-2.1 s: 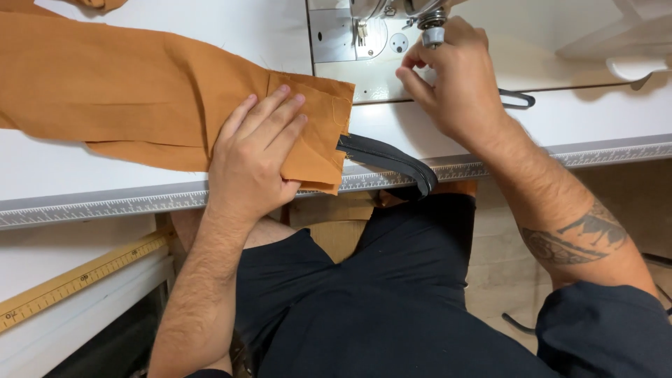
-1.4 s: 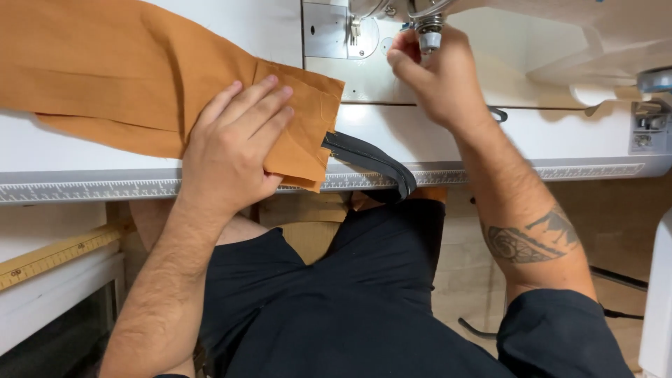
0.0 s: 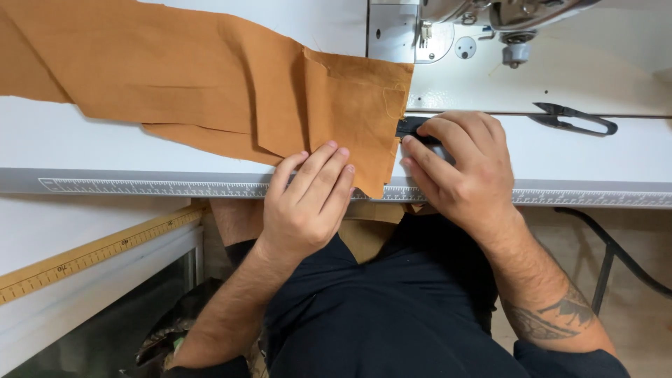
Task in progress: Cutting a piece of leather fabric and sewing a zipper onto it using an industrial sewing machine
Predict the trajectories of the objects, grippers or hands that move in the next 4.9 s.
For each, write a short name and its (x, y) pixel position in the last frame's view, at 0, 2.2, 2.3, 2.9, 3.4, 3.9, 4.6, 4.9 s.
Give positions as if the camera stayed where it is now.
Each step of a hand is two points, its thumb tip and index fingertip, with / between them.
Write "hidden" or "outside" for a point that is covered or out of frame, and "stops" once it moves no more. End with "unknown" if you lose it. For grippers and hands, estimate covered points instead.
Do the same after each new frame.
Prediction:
plain orange fabric strip: (184, 73) outside outside (143, 127) (200, 133) (142, 115) (175, 133) (180, 137)
orange fabric panel with black zipper: (403, 127) (374, 112) (368, 133) (382, 158) (369, 127) (389, 111) (396, 128) (396, 128)
left hand: (349, 178)/(351, 173) outside outside (279, 182)/(304, 173) (249, 175)/(270, 179) (245, 170)/(283, 151) (341, 264)/(358, 245) (253, 191)/(268, 173)
right hand: (409, 149)/(410, 143) (427, 127)/(428, 142) (404, 145)/(410, 151) (423, 191)/(434, 174) outside (569, 175)/(575, 167) (363, 193)/(359, 192) (373, 209)/(369, 202)

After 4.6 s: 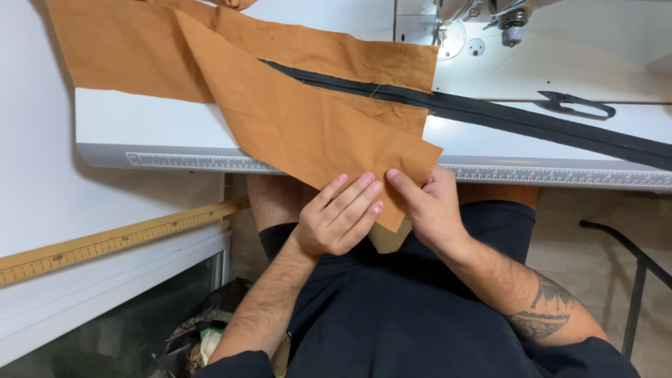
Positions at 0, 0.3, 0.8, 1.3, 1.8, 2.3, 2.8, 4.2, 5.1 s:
plain orange fabric strip: (252, 100) (253, 107) (218, 114) (187, 106) (176, 163) (356, 255) (377, 258) (369, 243) (395, 247)
left hand: (371, 219)/(386, 203) (301, 157)/(313, 143) (147, 74)/(155, 66) (73, 76)/(68, 57) outside (528, 305)/(535, 289) (529, 303)/(524, 295) (362, 239)/(370, 239) (321, 312)/(328, 292)
right hand: (389, 169)/(385, 170) (398, 185)/(394, 180) (394, 231)/(391, 208) (420, 200)/(416, 193) (430, 194)/(428, 196) (382, 188)/(382, 191) (402, 171)/(394, 168) (470, 193)/(435, 180) (564, 123)/(555, 146)

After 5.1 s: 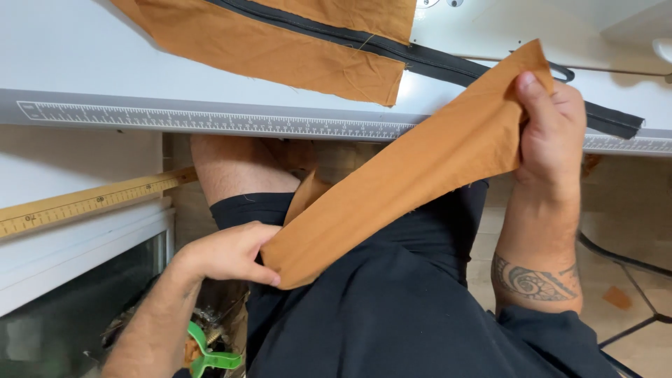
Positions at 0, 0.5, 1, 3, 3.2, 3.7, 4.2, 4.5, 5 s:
plain orange fabric strip: (357, 210) (153, 59) hidden outside outside outside outside outside outside
orange fabric panel with black zipper: (394, 50) (394, 50) (394, 50) (423, 28) (423, 27) (445, 6) stops
right hand: (526, 78)/(514, 103) (420, 59)/(440, 94) (411, 63)/(436, 29) (532, 98)/outside (524, 57)/(564, 11) (524, 43)/(547, 35) (527, 38)/(543, 39) (525, 41)/(540, 45) (520, 40)/(536, 42)

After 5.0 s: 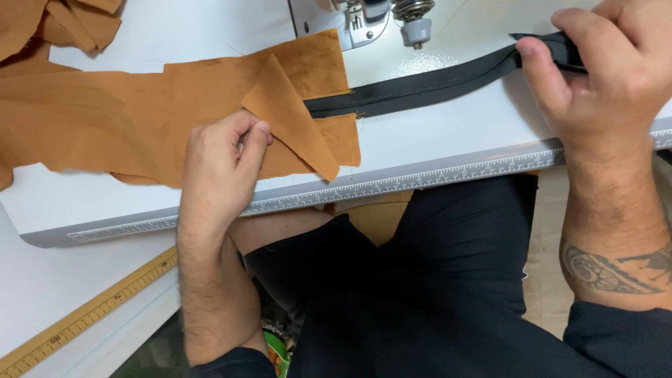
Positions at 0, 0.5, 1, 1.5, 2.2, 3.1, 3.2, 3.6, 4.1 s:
plain orange fabric strip: (136, 124) (141, 125) (143, 124) (145, 123) (144, 122) (190, 138) (191, 138) (191, 139) (156, 119)
orange fabric panel with black zipper: (344, 105) (344, 105) (344, 105) (344, 105) (344, 105) (344, 105) (344, 105) (344, 105) (361, 99)
left hand: (261, 124)/(267, 149) (275, 110)/(273, 140) (267, 77)/(257, 56) (248, 70)/(245, 75) (274, 82)/(257, 57) (277, 103)/(272, 52) (277, 103)/(271, 52) (276, 98)/(272, 48) (356, 130)/(341, 56)

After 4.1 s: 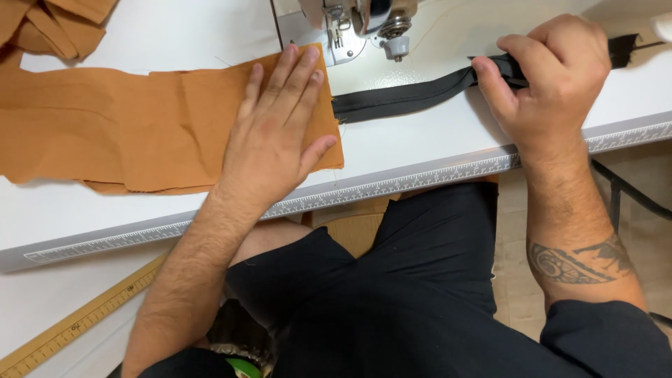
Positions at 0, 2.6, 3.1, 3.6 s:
plain orange fabric strip: (131, 131) (139, 118) (121, 115) (134, 113)
orange fabric panel with black zipper: (340, 108) (356, 91) stops
left hand: (333, 140)/(319, 73) (352, 121)/(325, 53) stops

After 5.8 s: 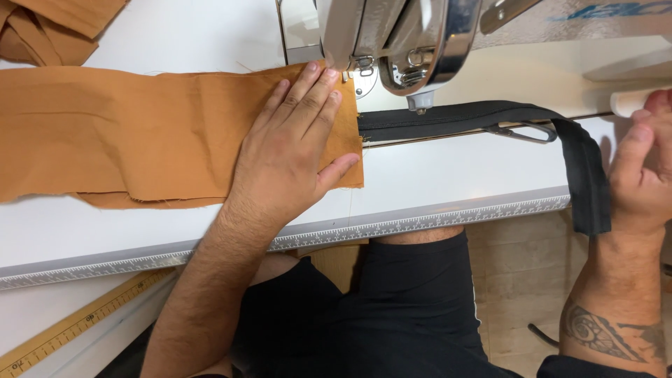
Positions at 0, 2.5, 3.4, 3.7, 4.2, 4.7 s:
black thread snips: (520, 131) (520, 131) (504, 138) (506, 162) (478, 184) (468, 152)
left hand: (357, 156)/(338, 93) (358, 152)/(342, 85) (404, 146)/(402, 126) (428, 122)/(421, 107) (437, 103)/(442, 83) (437, 95)/(438, 87)
right hand: (650, 131)/(636, 116) outside/(669, 130) (512, 147)/(519, 131) (512, 165)/(512, 151) (493, 151)/(449, 154) (471, 110)/(443, 143)

